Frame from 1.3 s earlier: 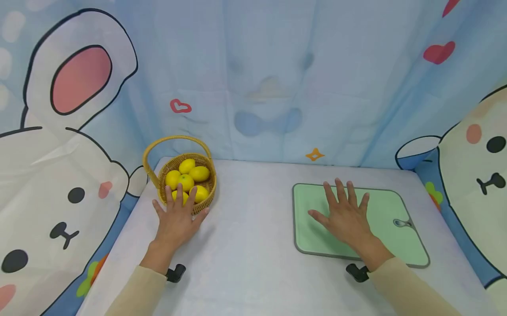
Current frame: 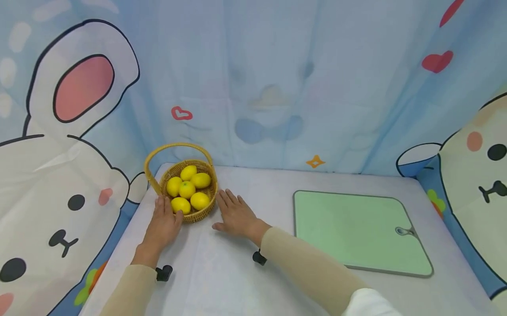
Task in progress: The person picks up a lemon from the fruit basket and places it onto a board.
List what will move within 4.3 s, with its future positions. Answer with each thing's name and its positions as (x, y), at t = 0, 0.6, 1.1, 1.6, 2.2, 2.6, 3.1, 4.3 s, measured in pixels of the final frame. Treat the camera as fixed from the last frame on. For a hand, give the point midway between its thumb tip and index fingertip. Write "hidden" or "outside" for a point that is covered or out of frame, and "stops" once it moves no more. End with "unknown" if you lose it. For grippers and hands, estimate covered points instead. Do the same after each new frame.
wicker basket with handle: (189, 190) (222, 200) (249, 211) stops
yellow lemon: (200, 201) (200, 201) (200, 201) (200, 201) (200, 201) (200, 201) (200, 201) (254, 231)
left hand: (191, 202) (221, 212) (248, 227) (246, 222) (247, 222) unknown
right hand: (229, 207) (251, 221) (278, 236) (281, 237) unknown

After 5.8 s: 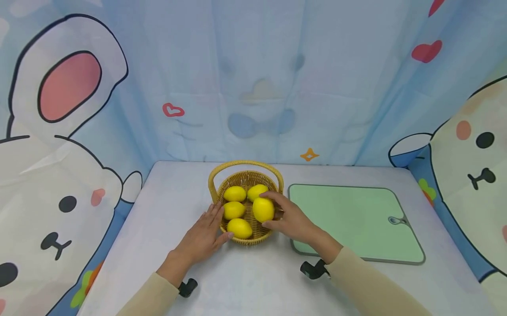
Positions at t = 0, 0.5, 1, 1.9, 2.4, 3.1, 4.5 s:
yellow lemon: (263, 209) (297, 201) (315, 191) (309, 197) stops
right hand: (275, 208) (307, 200) (324, 189) (318, 194) (317, 194) (317, 192) (256, 212)

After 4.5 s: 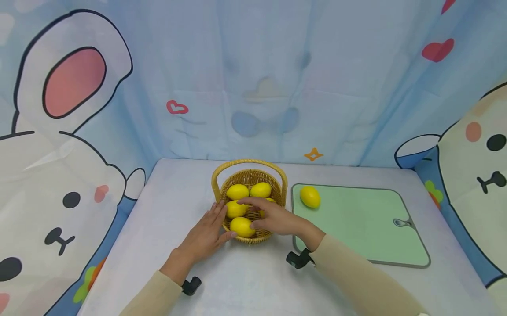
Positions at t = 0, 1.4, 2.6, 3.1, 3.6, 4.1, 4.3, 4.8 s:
yellow lemon: (242, 227) (241, 225) (259, 201) (288, 211) (337, 190) (341, 191) (340, 194) (337, 197)
right hand: (258, 211) (252, 222) (271, 200) (300, 208) (348, 189) (351, 188) (350, 189) (346, 193)

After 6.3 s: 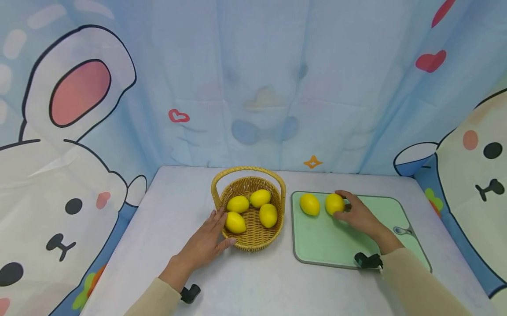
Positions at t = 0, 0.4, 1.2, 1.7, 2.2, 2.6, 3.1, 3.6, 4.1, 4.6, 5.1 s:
right hand: (345, 200) (344, 200) (341, 199) (341, 200) (343, 199) (342, 199) (342, 198) (342, 189) (314, 198) (260, 210) (246, 213)

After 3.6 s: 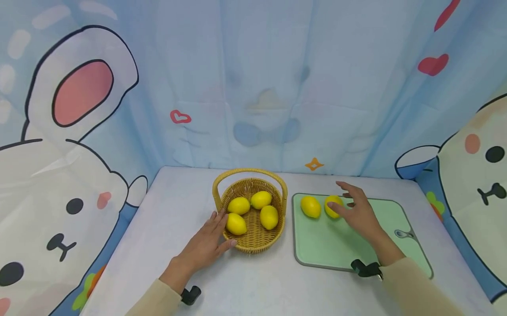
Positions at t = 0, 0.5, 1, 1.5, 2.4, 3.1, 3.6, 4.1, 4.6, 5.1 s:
yellow lemon: (236, 224) (236, 224) (236, 224) (236, 224) (236, 229) (248, 214) (259, 213) (286, 212) (335, 198) (362, 198)
right hand: (344, 191) (315, 200) (261, 211) (246, 215) (248, 229) (258, 213) (271, 210) (297, 210) (344, 195) (370, 194)

